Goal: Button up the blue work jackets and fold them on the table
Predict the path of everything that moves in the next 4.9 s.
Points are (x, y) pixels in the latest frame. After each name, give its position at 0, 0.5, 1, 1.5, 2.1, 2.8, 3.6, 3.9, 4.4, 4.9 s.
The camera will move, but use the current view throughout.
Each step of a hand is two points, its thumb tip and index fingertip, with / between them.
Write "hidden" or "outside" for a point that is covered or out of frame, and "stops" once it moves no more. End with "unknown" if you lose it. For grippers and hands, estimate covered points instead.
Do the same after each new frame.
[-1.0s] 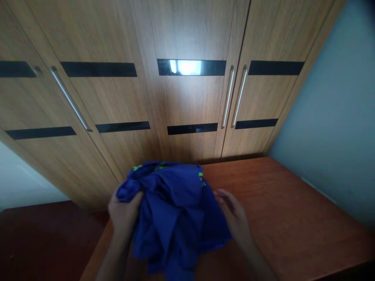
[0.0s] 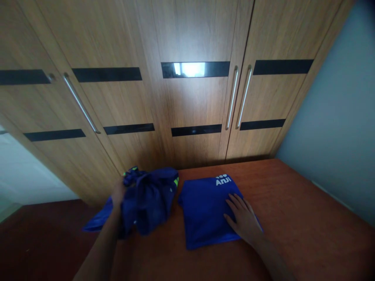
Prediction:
blue work jacket with reflective stripe: (144, 201) (144, 202) (145, 206) (129, 199) stops
blue work jacket with reflective stripe: (212, 211) (212, 210) (212, 210) (212, 210) (215, 208) (214, 208) (205, 227) (205, 230) (209, 230) (206, 217)
left hand: (132, 178)/(130, 178) (139, 189)/(128, 179) (150, 225)/(154, 210) (144, 230)/(150, 210) (190, 243)/(193, 233) (197, 223)/(194, 210) (130, 235)/(133, 221) (136, 240)/(139, 220) (170, 210)/(176, 205) (177, 171)/(177, 166)
right hand: (226, 214)/(225, 201) (225, 216)/(225, 202) (221, 221)/(219, 205) (215, 236)/(210, 214) (228, 213)/(225, 221) (214, 231)/(210, 208) unknown

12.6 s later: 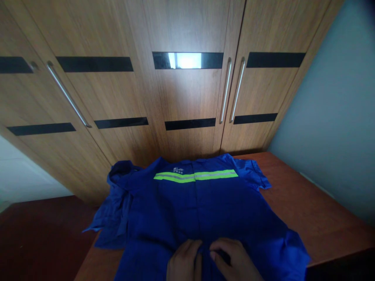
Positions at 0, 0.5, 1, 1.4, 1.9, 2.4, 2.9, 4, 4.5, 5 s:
left hand: (194, 254)/(203, 245) (198, 254)/(207, 252) (198, 252)/(208, 246) (195, 249)/(206, 242) (186, 253)/(198, 242) (179, 244)/(193, 230) (201, 229)/(206, 220) (183, 216)/(188, 211) (196, 212)/(202, 200) (197, 203)/(202, 202)
right hand: (213, 253)/(207, 256) (211, 243)/(201, 244) (211, 243)/(205, 244) (208, 248)/(200, 245) (235, 211)/(232, 207) (226, 218)/(218, 209) (215, 224)/(207, 219) (235, 196)/(232, 193) (213, 203)/(206, 196) (208, 203)/(201, 202)

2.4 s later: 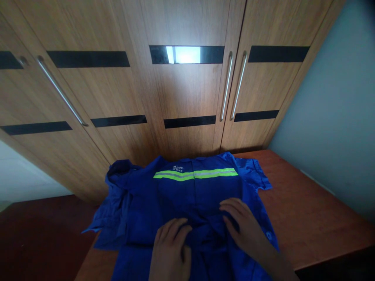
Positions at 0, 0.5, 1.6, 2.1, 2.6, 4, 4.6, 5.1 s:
left hand: (180, 245)/(193, 231) (202, 229)/(207, 220) (183, 216)/(189, 211) (196, 212)/(202, 200) (197, 203)/(203, 201) (178, 205)/(186, 205) (179, 211)/(188, 209) (184, 199)/(191, 194)
right hand: (227, 218)/(219, 209) (217, 224)/(208, 219) (236, 195)/(233, 192) (214, 203)/(207, 195) (209, 202)/(202, 202) (231, 184)/(224, 184) (205, 196)/(198, 191) (203, 185)/(201, 187)

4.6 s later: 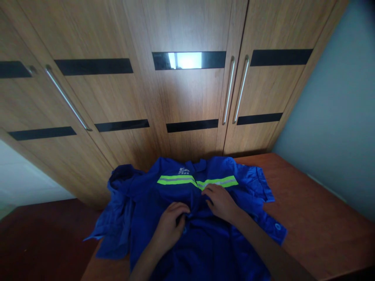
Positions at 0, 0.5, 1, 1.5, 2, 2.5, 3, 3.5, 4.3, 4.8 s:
left hand: (182, 218)/(192, 216) (187, 206)/(195, 200) (204, 196)/(204, 184) (197, 196)/(204, 191) (196, 196)/(205, 194) (196, 194)/(201, 191) (172, 193)/(178, 187) (190, 190)/(197, 182) (196, 186)/(202, 185) (150, 184)/(154, 180)
right hand: (209, 201)/(202, 196) (206, 190)/(205, 192) (209, 188)/(205, 188) (204, 196)/(199, 195) (203, 195)/(200, 194) (209, 185)/(207, 184) (230, 180)/(226, 178) (203, 187)/(200, 186) (204, 181)/(201, 179) (256, 159)/(255, 158)

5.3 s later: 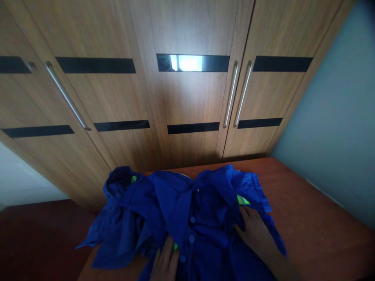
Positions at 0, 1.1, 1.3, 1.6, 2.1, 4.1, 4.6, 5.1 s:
blue work jacket with reflective stripe: (117, 220) (117, 220) (117, 220) (181, 212) (179, 199) stops
blue work jacket with reflective stripe: (205, 222) (133, 206) (134, 219) (140, 212) (141, 207) (137, 207) stops
right hand: (236, 223)/(236, 210) (219, 212)/(215, 204) (215, 215)/(210, 206) (194, 226)/(190, 208) (193, 228)/(186, 208) unknown

